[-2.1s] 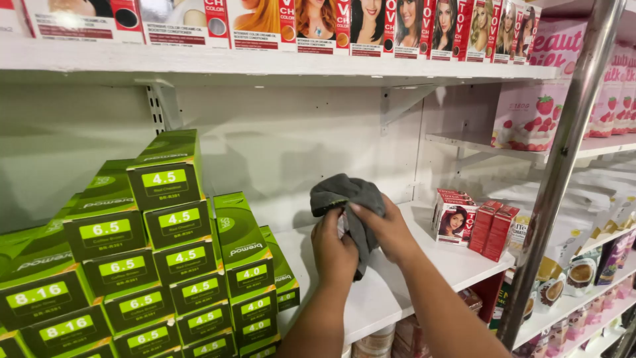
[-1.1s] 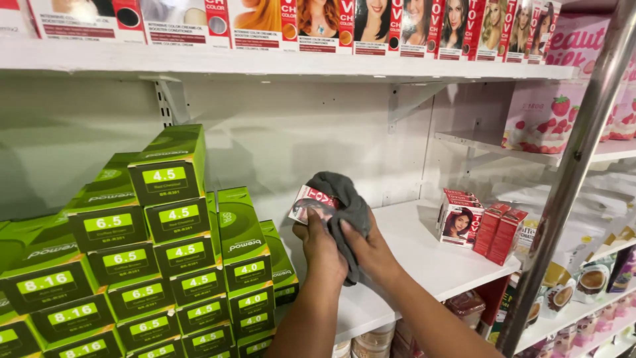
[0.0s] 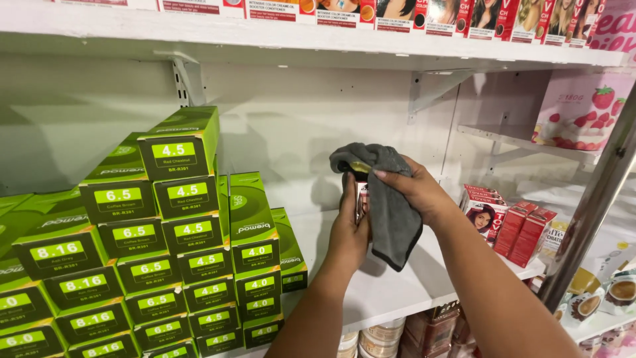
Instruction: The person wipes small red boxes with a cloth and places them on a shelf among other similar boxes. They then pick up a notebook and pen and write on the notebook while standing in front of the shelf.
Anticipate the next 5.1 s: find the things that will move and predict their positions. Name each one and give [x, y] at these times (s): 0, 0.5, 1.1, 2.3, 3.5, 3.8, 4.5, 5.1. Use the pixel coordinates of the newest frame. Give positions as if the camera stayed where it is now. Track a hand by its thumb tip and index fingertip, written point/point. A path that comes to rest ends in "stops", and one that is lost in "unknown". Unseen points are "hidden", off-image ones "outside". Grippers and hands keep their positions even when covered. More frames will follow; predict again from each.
gray cleaning cloth: [383, 197] [375, 209] [401, 182] [436, 222] stops
red hair dye box with dark-haired model: [362, 201] [326, 196] [355, 182] [511, 3] outside outside outside outside
left hand: [369, 207]/[349, 173] [313, 192]/[312, 193] [356, 186]/[333, 164] [510, 25]/[457, 14] [512, 44]/outside [511, 46]/outside [521, 40]/outside [509, 56]/outside
right hand: [380, 173]/[375, 159] [391, 198]/[388, 183] [403, 165]/[416, 149] [485, 78]/[538, 11] [513, 14]/outside [508, 19]/outside [540, 16]/[549, 1] [553, 27]/[549, 15]

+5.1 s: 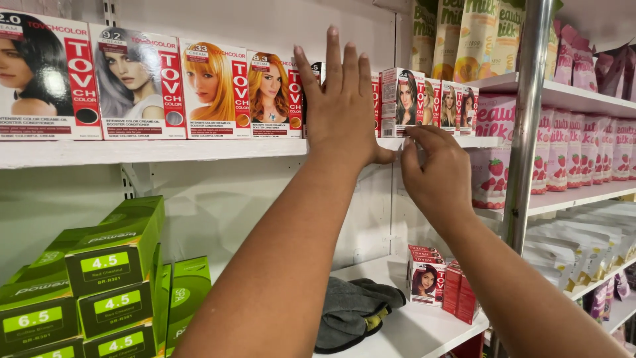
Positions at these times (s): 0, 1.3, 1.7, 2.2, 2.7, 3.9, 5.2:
gray cleaning cloth: [356, 310] [356, 310] [356, 310] [356, 310] [356, 310] [356, 310] [512, 290]
left hand: [385, 163]/[360, 54] [390, 155]/[363, 67] [387, 156]/[363, 68] [389, 154]/[362, 66] [391, 151]/[361, 66] [383, 149]/[378, 100] [412, 266]/[410, 246]
right hand: [410, 144]/[408, 132] [401, 135]/[403, 129] [394, 135]/[390, 121] [394, 135]/[393, 127] [397, 133]/[401, 128] [403, 178]/[409, 148] [495, 321]/[531, 298]

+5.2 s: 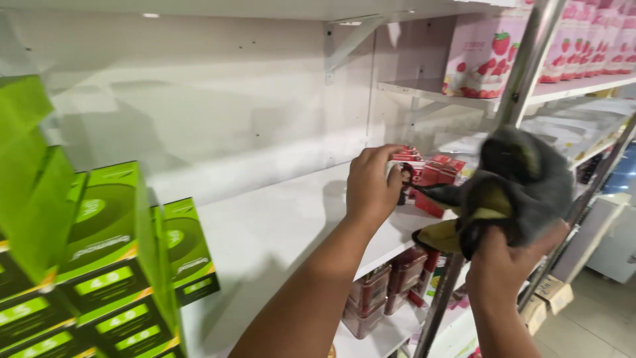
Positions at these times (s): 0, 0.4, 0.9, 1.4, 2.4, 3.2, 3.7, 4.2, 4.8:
gray cleaning cloth: [512, 189] [496, 173] [485, 159] [466, 149] [339, 106] [348, 144] [357, 160] [336, 197] [322, 182]
red hair dye box with burgundy-haired model: [429, 182] [433, 168] [436, 154] [425, 134] [304, 151] [285, 138] [311, 152] [311, 160] [248, 136]
left hand: [398, 169]/[398, 147] [432, 186]/[444, 160] [435, 189]/[448, 170] [434, 136]/[431, 117] [322, 165]/[309, 141] [294, 147]/[283, 134] [307, 160]/[312, 151] [304, 163]/[302, 147] [265, 153]/[255, 140]
right hand: [482, 222]/[527, 197] [483, 211]/[531, 193] [487, 178]/[504, 163] [438, 172]/[479, 144] [356, 114]/[356, 95] [355, 144]/[346, 137] [358, 156]/[338, 149] [333, 174]/[336, 158] [313, 197]/[339, 164]

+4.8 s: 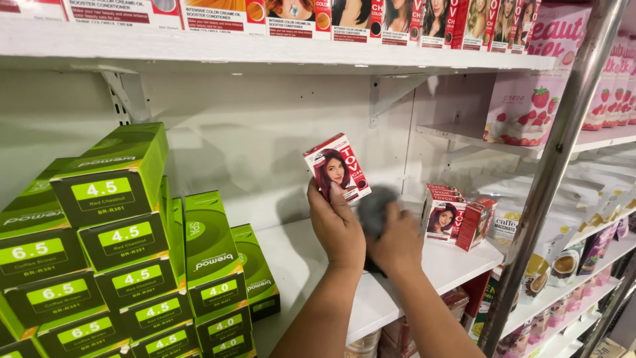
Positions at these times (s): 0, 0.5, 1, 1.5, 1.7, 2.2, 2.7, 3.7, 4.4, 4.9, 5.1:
gray cleaning cloth: [377, 214] [405, 236] stops
red hair dye box with burgundy-haired model: [338, 171] [372, 174] [535, 68] outside [575, 1] [564, 8] [564, 4] outside outside [561, 6] [565, 2]
left hand: [335, 185]/[323, 174] [374, 188]/[349, 172] [485, 134]/[479, 64] [447, 76]/[455, 33] [446, 79]/[455, 33] [443, 83]/[459, 32] [446, 79]/[470, 24] [443, 87]/[486, 30] [500, 76]/[493, 39] [538, 36]/outside [535, 28]/outside
right hand: [365, 227]/[390, 198] [391, 202]/[409, 172] [506, 110]/[551, 68] [551, 24]/outside [544, 32]/outside [533, 38]/[595, 8] [540, 34]/[583, 18] [552, 41]/[552, 23] [547, 34]/[557, 23] [541, 40]/[563, 40] [545, 38]/[561, 39]

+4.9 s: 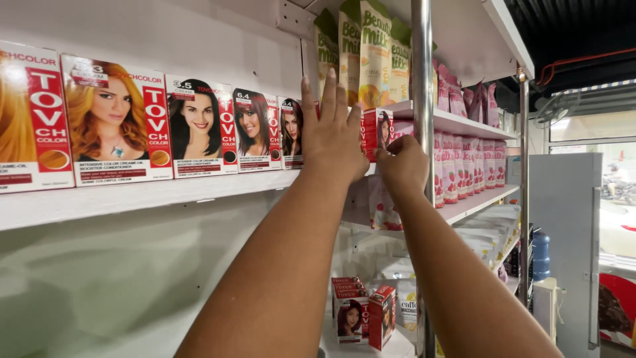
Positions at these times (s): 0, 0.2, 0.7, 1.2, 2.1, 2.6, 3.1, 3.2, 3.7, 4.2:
red hair dye box with burgundy-haired model: [379, 133] [379, 131] [377, 131] [375, 134] [373, 135] [374, 135] [363, 137] stops
red hair dye box, shade 6.4: [383, 316] [383, 316] [383, 316] [383, 316] [383, 316] [383, 316] [383, 316] [383, 316] [383, 316] [367, 316]
left hand: [370, 155]/[353, 102] [366, 149]/[348, 104] [357, 147]/[348, 106] [356, 147]/[347, 107] [357, 148]/[351, 109] [360, 154]/[351, 112] [372, 152]/[366, 132] [372, 171]/[366, 152] [328, 293]/[332, 272] outside/[290, 331]
right hand: [379, 150]/[394, 149] [380, 149]/[392, 149] [375, 150]/[386, 152] [378, 151]/[384, 153] [381, 153]/[380, 153] [387, 153]/[381, 137] [383, 157]/[380, 142] [384, 167]/[383, 150] [343, 287]/[345, 260] [363, 319]/[374, 289]

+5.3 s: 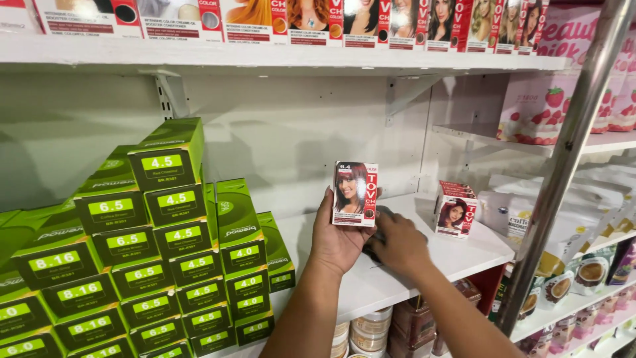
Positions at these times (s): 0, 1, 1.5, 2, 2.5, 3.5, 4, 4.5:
gray cleaning cloth: [380, 231] [379, 186] [396, 201] [384, 209] [366, 195] [399, 211] [381, 245] [381, 245]
red hair dye box, shade 6.4: [355, 194] [366, 224] [346, 223] [341, 220] [323, 206] [335, 215] [332, 210] [482, 50]
left hand: [327, 188]/[359, 179] [348, 201]/[368, 201] [346, 207]/[349, 202] [350, 220]/[346, 205] [323, 204]/[335, 197] [347, 213]/[338, 201] [352, 216]/[322, 195] [447, 132]/[418, 68]
right hand: [375, 243]/[376, 209] [382, 166]/[386, 160] [402, 191]/[409, 169] [387, 212]/[376, 192] [350, 230]/[361, 196] [397, 211]/[417, 193] [404, 220]/[407, 199] [432, 130]/[493, 72]

